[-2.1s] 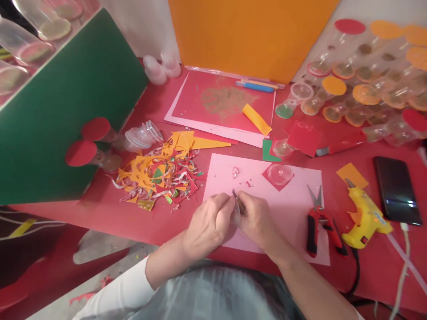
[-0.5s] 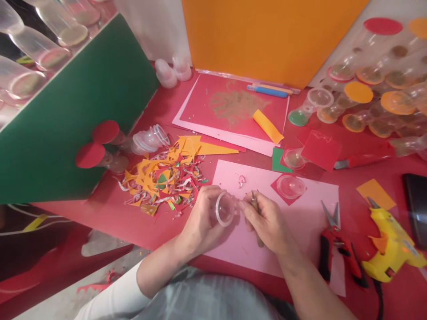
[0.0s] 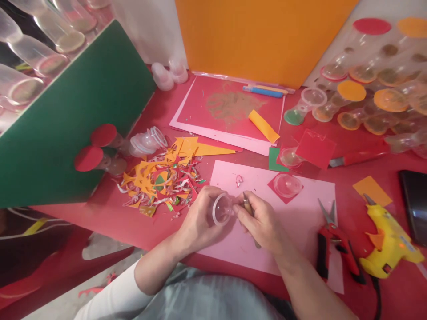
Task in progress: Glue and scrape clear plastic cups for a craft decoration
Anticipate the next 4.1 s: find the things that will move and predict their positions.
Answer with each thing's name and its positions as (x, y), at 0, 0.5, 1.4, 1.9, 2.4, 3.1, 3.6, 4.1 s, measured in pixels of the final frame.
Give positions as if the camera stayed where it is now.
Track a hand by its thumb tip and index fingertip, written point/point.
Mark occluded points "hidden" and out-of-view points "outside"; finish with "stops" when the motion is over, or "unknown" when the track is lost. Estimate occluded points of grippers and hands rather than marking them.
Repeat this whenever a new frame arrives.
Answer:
clear plastic cup: (223, 209) (219, 208) (220, 212) (220, 211) (221, 213) (214, 207) (215, 206) (209, 202)
craft knife with olive-brown handle: (251, 217) (253, 219) (252, 219) (252, 219) (252, 217) (258, 217) (245, 206) (249, 239)
left hand: (230, 212)/(226, 199) (227, 211)/(224, 196) (225, 212)/(224, 198) (225, 211)/(225, 197) (226, 213)/(227, 198) (220, 213)/(218, 188) (221, 215)/(217, 191) (219, 208)/(213, 190)
right hand: (234, 206)/(239, 213) (231, 210)/(237, 211) (230, 205)/(239, 214) (231, 204)/(235, 209) (233, 204)/(239, 212) (242, 198)/(249, 211) (245, 203)/(233, 195) (230, 212)/(223, 211)

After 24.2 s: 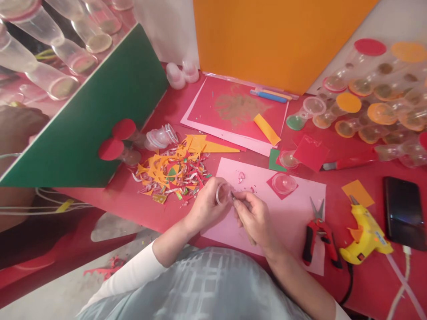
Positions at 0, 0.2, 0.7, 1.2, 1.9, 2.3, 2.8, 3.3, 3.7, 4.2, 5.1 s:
clear plastic cup: (224, 194) (225, 194) (221, 192) (221, 194) (221, 194) (216, 191) (227, 202) (221, 197) (220, 192) stops
craft knife with olive-brown handle: (243, 219) (243, 219) (243, 219) (244, 220) (242, 219) (248, 219) (250, 209) (252, 211) (248, 213) (243, 221) (244, 224)
left hand: (225, 195)/(227, 189) (225, 195)/(227, 190) (226, 195)/(224, 187) (226, 196)/(225, 189) (227, 196)/(225, 190) (226, 193)/(220, 185) (230, 201)/(233, 194) (231, 201)/(222, 187) (230, 198)/(224, 184) (225, 194)/(219, 182) (227, 195)/(223, 187)
right hand: (233, 200)/(232, 201) (233, 200)/(232, 201) (234, 201)/(232, 201) (234, 201)/(232, 203) (233, 201)/(230, 201) (238, 199)/(236, 200) (235, 197)/(243, 206) (240, 196)/(238, 198) (240, 196)/(235, 192) (232, 200)/(227, 202) (231, 203)/(226, 201)

